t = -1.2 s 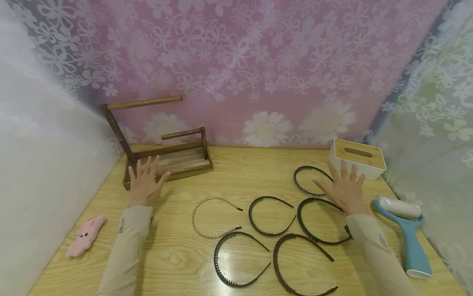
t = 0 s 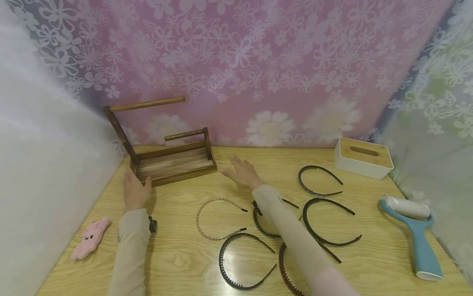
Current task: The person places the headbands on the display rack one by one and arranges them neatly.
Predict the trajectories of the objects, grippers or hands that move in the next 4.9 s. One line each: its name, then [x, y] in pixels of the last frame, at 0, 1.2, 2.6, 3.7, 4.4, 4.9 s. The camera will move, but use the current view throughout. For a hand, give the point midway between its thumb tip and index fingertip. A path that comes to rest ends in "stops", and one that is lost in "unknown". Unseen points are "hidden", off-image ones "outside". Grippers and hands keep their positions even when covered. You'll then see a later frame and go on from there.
wooden display rack: [171, 155] [175, 158] [218, 159] [250, 164] [254, 167] [254, 167]
left hand: [144, 172] [146, 182] [186, 180] [211, 182] [214, 185] [215, 185]
right hand: [230, 162] [224, 167] [265, 169] [298, 182] [303, 185] [303, 185]

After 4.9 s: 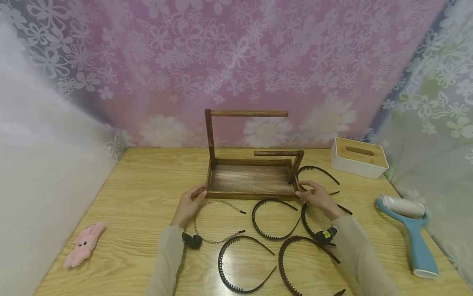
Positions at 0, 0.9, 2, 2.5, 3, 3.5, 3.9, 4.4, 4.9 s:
blue beaded headband: [315, 179] [315, 179] [318, 167] [314, 149] [312, 120] [285, 117] [256, 119] [223, 125] [214, 126]
right hand: [301, 186] [307, 186] [324, 165] [324, 148] [316, 122] [289, 116] [259, 119] [227, 127] [218, 127]

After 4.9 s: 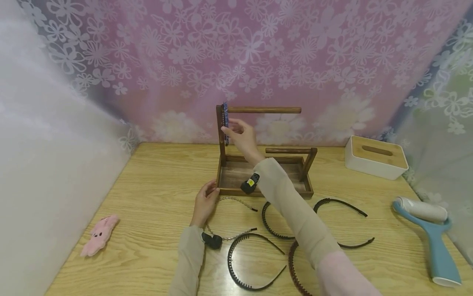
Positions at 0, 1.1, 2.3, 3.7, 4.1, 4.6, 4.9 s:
wide black toothed headband: [339, 223] [339, 223] [338, 221] [341, 205] [352, 194] [339, 168] [333, 146]
right hand: [230, 124] [262, 175] [335, 234] [340, 217] [354, 197] [344, 168] [338, 152]

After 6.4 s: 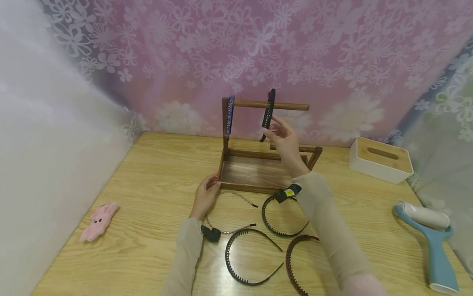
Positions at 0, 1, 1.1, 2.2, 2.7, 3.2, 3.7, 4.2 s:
wide black toothed headband: [268, 114] [235, 117] stops
dark red toothed headband: [310, 266] [310, 266] [310, 266] [310, 266] [310, 266] [310, 266] [319, 264] [322, 257]
right hand: [272, 122] [240, 126] [239, 126] [262, 175] [282, 208] [295, 253] [301, 282] [310, 275]

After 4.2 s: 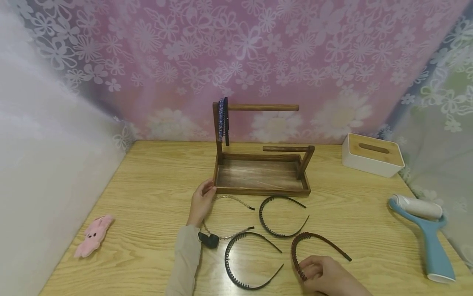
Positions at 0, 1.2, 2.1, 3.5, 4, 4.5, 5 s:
dark red toothed headband: [316, 257] [330, 207] [334, 154] [275, 116] [242, 119] [231, 120] [231, 120]
right hand: [308, 275] [343, 208] [337, 158] [278, 122] [246, 125] [236, 130] [241, 147]

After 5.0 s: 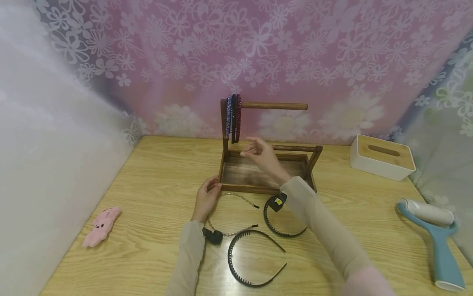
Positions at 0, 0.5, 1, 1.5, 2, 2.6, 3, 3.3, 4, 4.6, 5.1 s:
small black toothed headband: [285, 216] [285, 216] [285, 216] [291, 220] [292, 222] [288, 205] [299, 203] [300, 200] [334, 161] [325, 136] [316, 125]
right hand: [247, 145] [259, 175] [275, 210] [287, 237] [288, 241] [293, 219] [304, 206] [310, 202] [340, 165] [333, 145] [328, 127]

